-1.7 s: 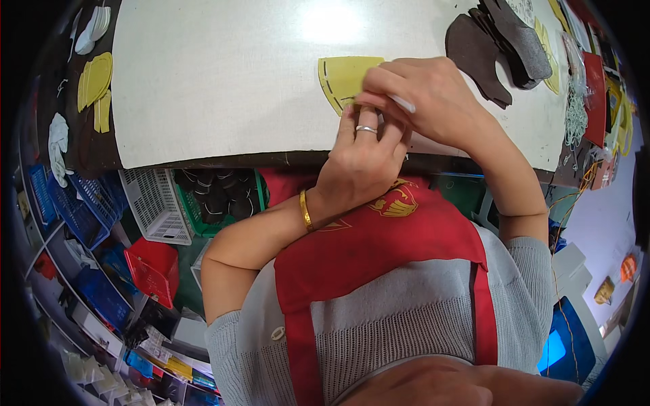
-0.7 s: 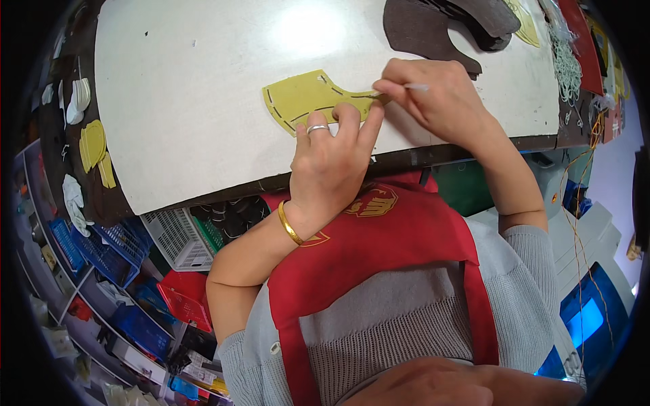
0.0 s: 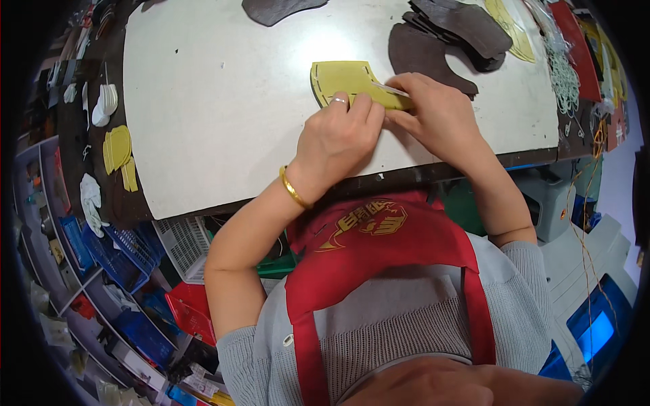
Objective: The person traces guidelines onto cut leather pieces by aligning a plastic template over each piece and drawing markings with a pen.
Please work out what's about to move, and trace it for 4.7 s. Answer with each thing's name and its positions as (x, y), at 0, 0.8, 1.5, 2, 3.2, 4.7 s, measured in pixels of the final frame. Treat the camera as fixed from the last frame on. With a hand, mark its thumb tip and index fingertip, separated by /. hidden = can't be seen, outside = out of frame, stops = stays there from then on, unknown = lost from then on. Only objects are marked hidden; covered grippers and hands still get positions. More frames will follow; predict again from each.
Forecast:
yellow plastic template: (352, 84) (455, 42) (337, 122) (339, 120) (335, 118) (337, 123)
white marking pen: (393, 90) (508, 69) (387, 114) (411, 99) (365, 82) (431, 90)
brown leather piece: (317, 86) (420, 62) stops
brown leather piece: (279, 8) (295, 8) (345, 147) hidden hidden hidden
left hand: (367, 119)/(362, 122) (271, 30)/(280, 14) (325, 158)/(328, 145) (330, 160)/(350, 133) (377, 167)/(371, 135) (367, 151)/(389, 126)
right hand: (386, 109)/(393, 95) (486, 68)/(481, 64) (375, 119)/(373, 110) (395, 119)/(399, 107) (322, 116)/(330, 111) (401, 88)/(403, 99)

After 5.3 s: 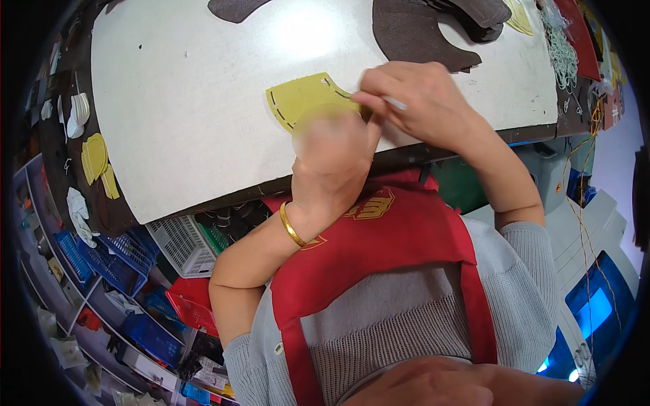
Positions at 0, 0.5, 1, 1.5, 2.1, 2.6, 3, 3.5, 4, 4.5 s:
yellow plastic template: (317, 100) (319, 99) (445, 5) (308, 102) (310, 101) (309, 104) (301, 108) (310, 103) (306, 106) (309, 96)
white marking pen: (391, 100) (356, 76) (503, 37) (357, 82) (382, 61) (386, 55) (270, 88) (371, 55) (401, 67) (339, 85)
brown leather piece: (237, 7) (237, 7) (270, 8) (252, 121) hidden hidden hidden hidden hidden hidden
left hand: (352, 135)/(372, 110) (346, 129)/(360, 110) (269, 47)/(269, 28) (301, 144)/(300, 131) (305, 143)/(315, 112) (345, 144)/(341, 112) (364, 146)/(351, 111) (355, 138)/(353, 112) (352, 132)/(352, 110) (336, 120)/(340, 107)
right hand: (358, 95)/(376, 87) (359, 79)/(367, 72) (474, 41)/(471, 36) (347, 91)/(345, 81) (372, 80)/(372, 68) (349, 60)/(355, 51) (260, 106)/(257, 92) (330, 79)/(335, 78) (371, 76)/(381, 69) (358, 87)/(365, 76)

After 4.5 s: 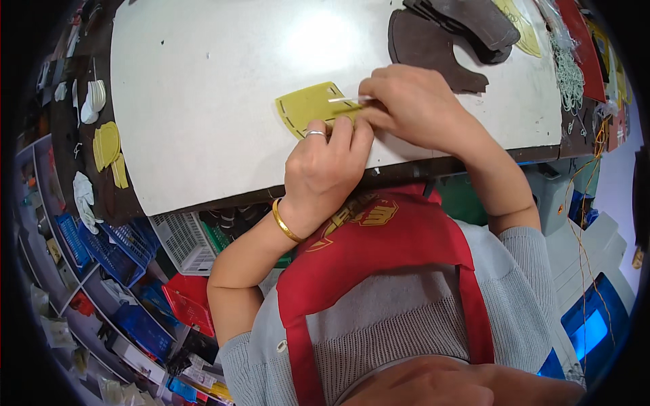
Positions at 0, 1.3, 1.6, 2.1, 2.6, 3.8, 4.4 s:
yellow plastic template: (321, 109) (311, 114) (314, 113) (312, 114) (297, 120) (311, 118) (448, 28)
white marking pen: (350, 99) (356, 87) (382, 74) (352, 85) (312, 101) (415, 52) hidden
brown leather piece: hidden (290, 58) (290, 58) (290, 58) (290, 58) (290, 58) (309, 69)
left hand: (345, 133)/(350, 121) (315, 156)/(318, 137) (313, 154)/(320, 131) (354, 157)/(345, 130) (365, 157)/(353, 124) (351, 140)/(356, 116) (307, 109)/(302, 81)
right hand: (368, 103)/(375, 93) (351, 108)/(352, 96) (376, 94)/(380, 80) (312, 96)/(320, 91) (279, 134)/(291, 119) (372, 71)/(381, 68) (489, 54)/(483, 50)

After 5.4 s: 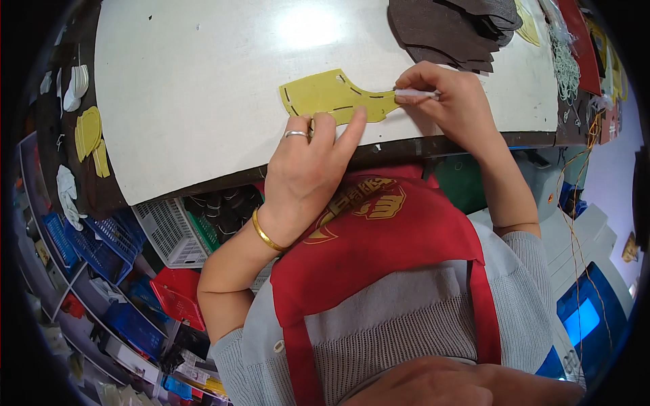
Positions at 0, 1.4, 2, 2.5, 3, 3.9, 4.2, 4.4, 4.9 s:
yellow plastic template: (333, 98) (334, 98) (331, 100) (429, 28) (434, 0) (329, 91) (330, 91) (326, 92) (316, 96)
white marking pen: (416, 93) (393, 58) (454, 64) (475, 38) (521, 63) (414, 66) (415, 71) (404, 61) (345, 63)
brown leather piece: hidden hidden hidden (396, 30) (430, 22) stops
brown leather piece: hidden hidden hidden outside (308, 46) hidden hidden hidden hidden
left hand: (326, 142)/(347, 110) (375, 133)/(370, 113) (363, 126)/(379, 101) outside (292, 73)/(295, 71) (321, 133)/(340, 103) (340, 136)/(359, 105) (360, 136)/(363, 106) (376, 140)/(367, 110)
right hand: (403, 96)/(404, 84) (359, 65)/(359, 67) (413, 69)/(417, 70) (470, 51)/(468, 47) (479, 29)/(467, 20) (394, 82)/(396, 72) (400, 74)/(403, 60) (363, 78)/(365, 62) (294, 95)/(310, 79)

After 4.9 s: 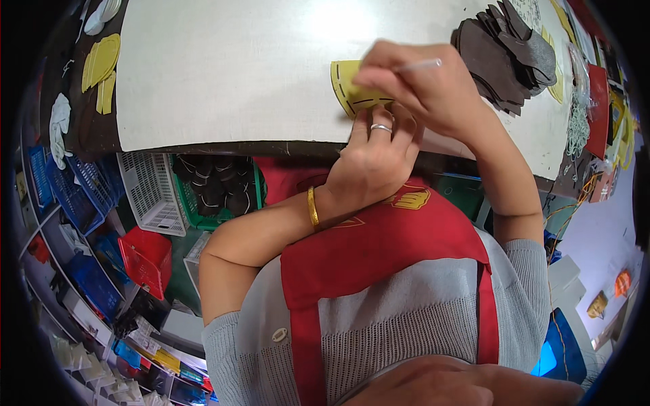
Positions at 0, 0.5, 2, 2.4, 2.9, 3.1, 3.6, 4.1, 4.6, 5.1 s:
yellow plastic template: (361, 88) (376, 89) (394, 78) (365, 86) (369, 87) (368, 86) (355, 86) (367, 88) (361, 87) (440, 67)
white marking pen: (411, 67) (448, 66) (465, 102) (423, 105) (449, 103) (461, 85) (397, 60) (439, 68) (464, 106) (466, 89)
brown leather piece: hidden hidden (359, 82) (384, 114) hidden hidden hidden hidden hidden (444, 29)
left hand: (406, 146)/(406, 116) (403, 134)/(414, 111) (358, 124)/(371, 111) (348, 124)/(362, 106) (360, 130)/(389, 105) (381, 136)/(396, 110) (399, 146)/(401, 115) (397, 132)/(407, 108) (390, 125)/(408, 103) (401, 44)/(415, 41)
right hand: (355, 79)/(370, 70) (421, 64)/(410, 61) (448, 87)/(442, 80) (414, 98)/(411, 87) (438, 95)/(443, 86) (431, 76)/(431, 70) (349, 82)/(354, 68) (410, 64)/(409, 66) (451, 91)/(460, 95) (468, 97)/(467, 93)

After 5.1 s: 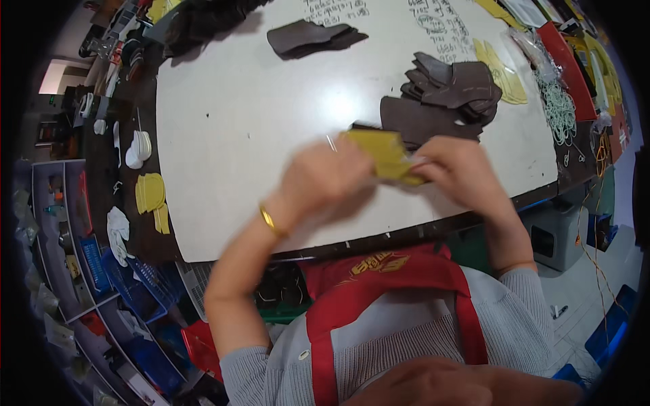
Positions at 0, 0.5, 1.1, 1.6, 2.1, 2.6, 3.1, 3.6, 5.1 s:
yellow plastic template: (384, 155) (431, 121) (396, 123) (352, 207) (353, 205) (350, 206) (340, 207) (349, 207) (358, 204)
white marking pen: (414, 160) (476, 132) (472, 139) (398, 189) (410, 168) (395, 185) (367, 201) (382, 181) (412, 203)
brown leather piece: (368, 128) (398, 122) (405, 131) (411, 140) (411, 140) (411, 140) (411, 140) (411, 140) hidden
brown leather piece: hidden (317, 116) (359, 204) hidden hidden hidden hidden hidden (420, 128)
stack of brown leather pieces: (313, 38) (328, 91) (304, 165) stops
brown leather piece: hidden hidden (300, 170) (300, 170) (300, 170) (300, 170) (300, 170) (300, 170) (369, 227)
left hand: (349, 152)/(355, 146) (333, 132)/(324, 91) (369, 208)/(369, 191) (347, 239)/(349, 228) (346, 238)/(357, 217) (381, 241)/(378, 214) (391, 242)/(382, 216) (385, 231)/(380, 214) (350, 234)/(350, 222)
right hand: (416, 168)/(418, 162) (468, 134)/(465, 133) (438, 139)/(430, 133) (382, 199)/(382, 193) (400, 187)/(399, 174) (367, 195)/(370, 184) (336, 221)/(339, 208) (361, 191)/(369, 182) (394, 200)/(393, 195)

